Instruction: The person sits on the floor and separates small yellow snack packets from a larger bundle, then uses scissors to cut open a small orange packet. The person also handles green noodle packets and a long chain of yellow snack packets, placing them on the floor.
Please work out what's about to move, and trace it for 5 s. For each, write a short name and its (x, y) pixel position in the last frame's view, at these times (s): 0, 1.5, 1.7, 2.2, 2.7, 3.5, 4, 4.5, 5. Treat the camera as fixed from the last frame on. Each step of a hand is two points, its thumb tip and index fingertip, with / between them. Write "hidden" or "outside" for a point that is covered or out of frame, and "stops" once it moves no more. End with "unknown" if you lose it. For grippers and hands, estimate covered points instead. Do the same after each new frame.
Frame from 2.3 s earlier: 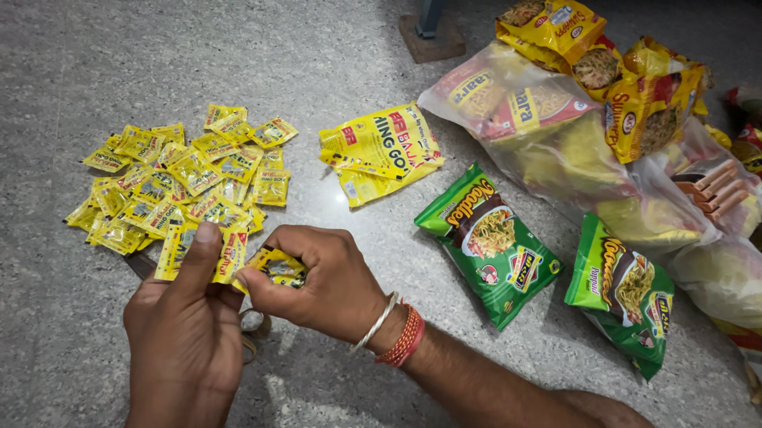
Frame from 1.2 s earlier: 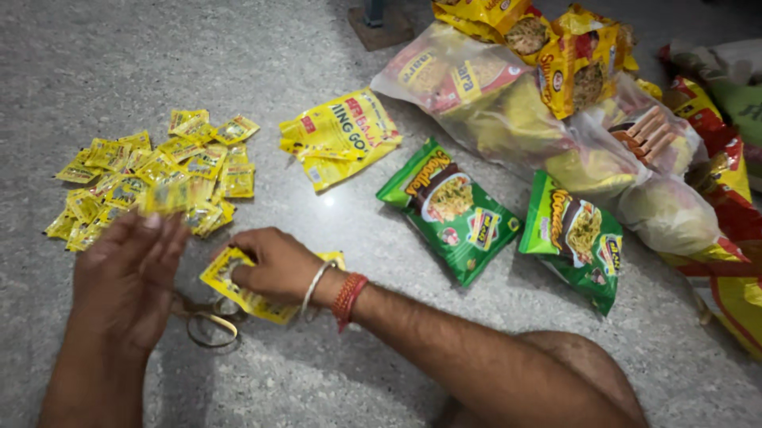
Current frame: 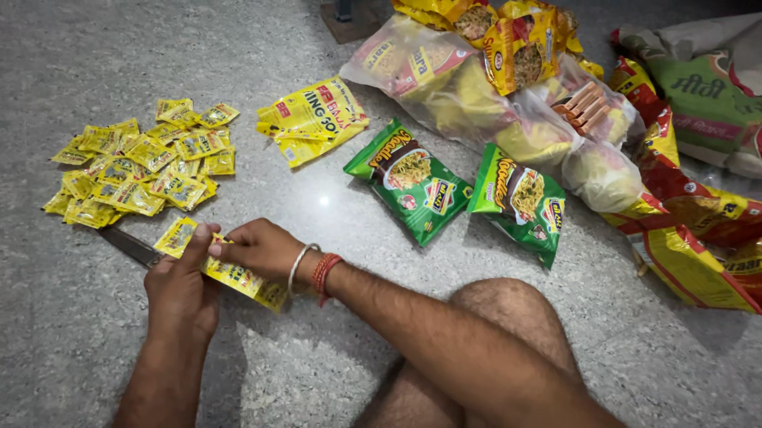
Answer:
strip of small yellow sachets: (224, 266) (229, 234) (211, 235) (206, 237) (201, 239) (216, 259) (234, 234) (237, 213) (234, 210)
left hand: (200, 230)/(207, 227) (213, 210)/(218, 207) (180, 207)/(182, 205) (191, 210)/(197, 208) (184, 209)/(184, 208) (169, 210)/(170, 222) (208, 214)/(226, 213) (238, 230)/(230, 239) (241, 224)/(225, 219)
right hand: (209, 251)/(237, 270) (224, 202)/(231, 216) (211, 237)/(225, 246) (207, 234)/(233, 251) (203, 237)/(225, 247) (194, 247)/(212, 243) (216, 203)/(218, 201) (214, 185)/(220, 182) (218, 182)/(222, 179)

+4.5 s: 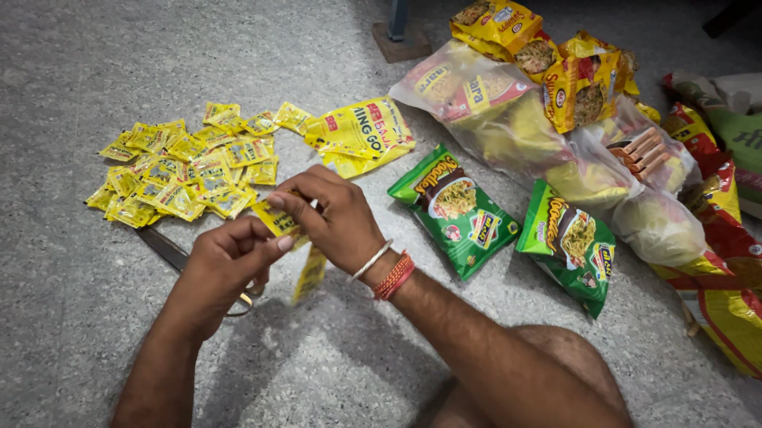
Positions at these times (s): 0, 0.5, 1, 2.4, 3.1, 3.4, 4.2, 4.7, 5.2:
strip of small yellow sachets: (289, 229) (286, 226) (259, 203) (251, 233) (279, 261) (273, 252) (278, 236) (282, 237) (257, 235)
left hand: (286, 246)/(276, 254) (291, 240)/(274, 232) (260, 218)/(262, 206) (228, 203)/(230, 207) (211, 205)/(213, 204) (233, 212)/(223, 186) (283, 232)/(249, 193) (277, 216)/(277, 219) (233, 211)/(234, 211)
right hand: (275, 200)/(278, 196) (278, 197)/(279, 193) (267, 224)/(289, 179) (258, 224)/(256, 224) (263, 232)/(256, 236) (270, 218)/(264, 222) (290, 188)/(281, 220) (277, 202)/(275, 173) (257, 236)/(269, 244)

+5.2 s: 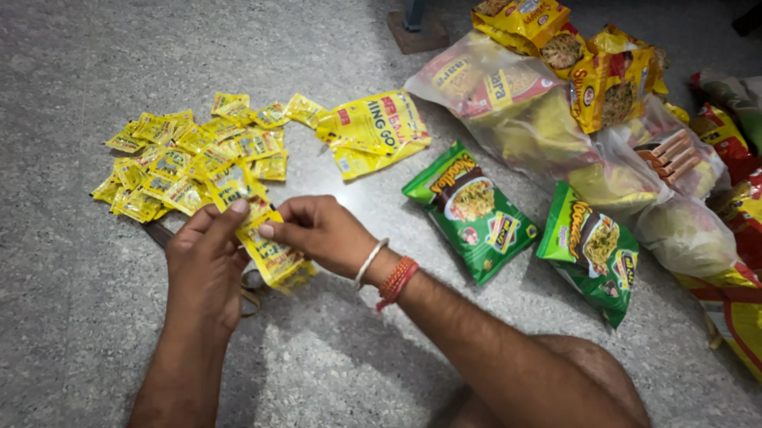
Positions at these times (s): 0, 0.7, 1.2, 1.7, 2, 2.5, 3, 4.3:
strip of small yellow sachets: (262, 232) (253, 241) (251, 247) (255, 258) (258, 263) (258, 276) (275, 252) (264, 247)
left hand: (237, 207)/(238, 206) (237, 205)/(240, 201) (225, 207)/(226, 203) (217, 207)/(219, 206) (217, 209)/(217, 205) (212, 215)/(202, 228) (224, 209)/(242, 206) (190, 207)/(194, 215)
right hand: (261, 232)/(274, 241) (259, 233)/(267, 245) (253, 237)/(265, 242) (247, 237)/(262, 240) (243, 240)/(259, 233) (241, 254)/(255, 247) (259, 224)/(269, 223) (252, 233)/(271, 253)

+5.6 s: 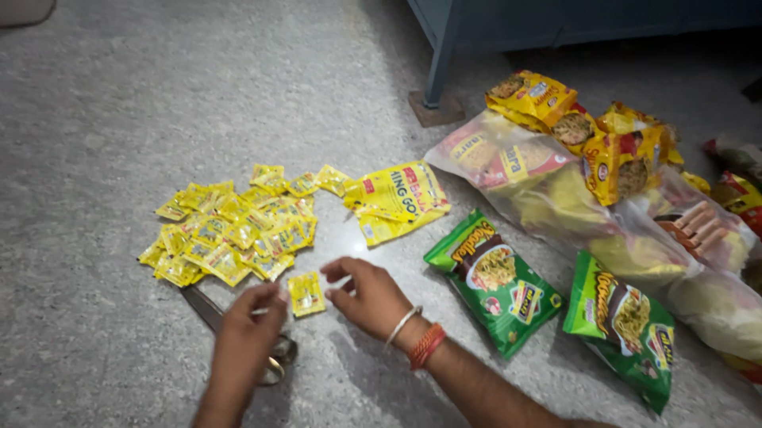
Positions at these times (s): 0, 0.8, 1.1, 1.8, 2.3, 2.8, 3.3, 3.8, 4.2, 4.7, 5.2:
strip of small yellow sachets: (306, 294) (292, 274) hidden hidden hidden hidden hidden hidden hidden hidden hidden
pile of small yellow sachets: (232, 228) (232, 228) (235, 227) (219, 215) (201, 220) (224, 217) stops
green noodle packet: (493, 282) (493, 282) (493, 282) (493, 282) (493, 282) (525, 288) (484, 270) (420, 308) (402, 326) (391, 324) (387, 323)
green noodle packet: (621, 327) (621, 327) (621, 327) (621, 327) (621, 327) (621, 327) (621, 327) (640, 337) (634, 334) (542, 311) (457, 287)
left hand: (284, 297)/(281, 289) (328, 333)/(313, 282) (314, 298)/(296, 250) (276, 246)/(236, 212) (272, 276)/(270, 231) (459, 302)/(439, 272) (487, 288)/(486, 244) (428, 327)/(416, 274) (413, 346)/(397, 292) (408, 342)/(388, 287) (401, 345)/(387, 289)
right hand: (332, 294)/(329, 274) (325, 302)/(311, 266) (315, 280)/(303, 245) (248, 213)/(272, 182) (281, 257)/(266, 232) (507, 281)/(515, 245) (481, 262)/(492, 235) (569, 312)/(585, 270) (540, 314)/(559, 262) (492, 284)/(499, 249) (453, 303)/(472, 247)

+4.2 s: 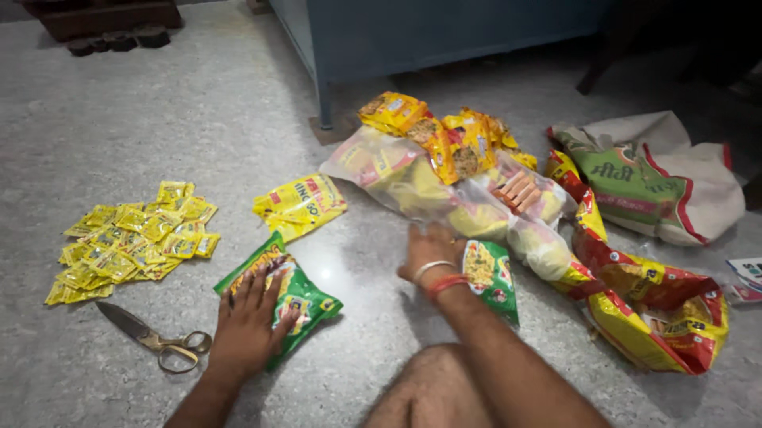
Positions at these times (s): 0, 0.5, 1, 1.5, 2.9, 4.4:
green noodle packet: (279, 297) (269, 297) (266, 297) (265, 298) (271, 305) (300, 289)
green noodle packet: (476, 273) (409, 271) (336, 262) (329, 260) (297, 274) (332, 258)
left hand: (295, 314)/(276, 271) (291, 312)/(269, 269) (286, 316)/(269, 272) (287, 317)/(268, 273) (262, 284)/(248, 271) (497, 271)/(478, 236)
right hand: (406, 272)/(417, 228) (367, 256)/(372, 227) (335, 277)/(348, 229) (306, 264)/(325, 229) (280, 270)/(288, 236) (568, 303)/(579, 247)

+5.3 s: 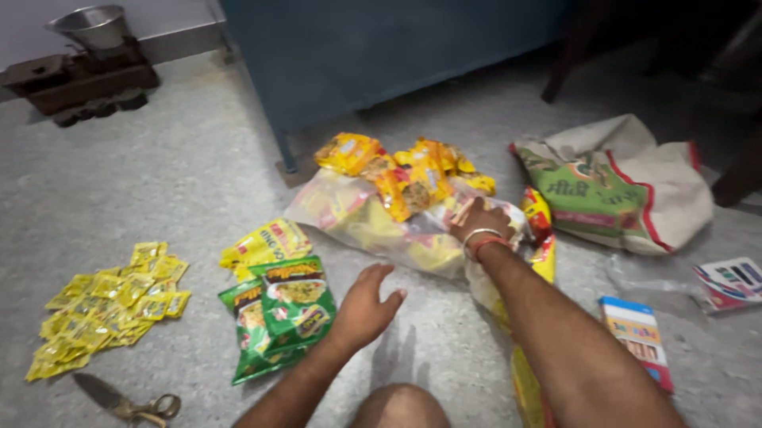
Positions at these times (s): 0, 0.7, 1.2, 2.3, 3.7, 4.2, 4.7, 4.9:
metal scissors with brass handles: (126, 407) (126, 407) (126, 407) (120, 403) outside outside outside outside
small orange packet bundle: (474, 214) (171, 341) (27, 387) outside outside outside outside outside
left hand: (401, 293)/(389, 267) (145, 368)/(162, 339) (15, 394)/(51, 358) outside outside outside outside outside
right hand: (445, 213)/(478, 203) (177, 367)/(157, 307) (38, 402)/(57, 337) (147, 407)/(151, 394) outside outside outside outside

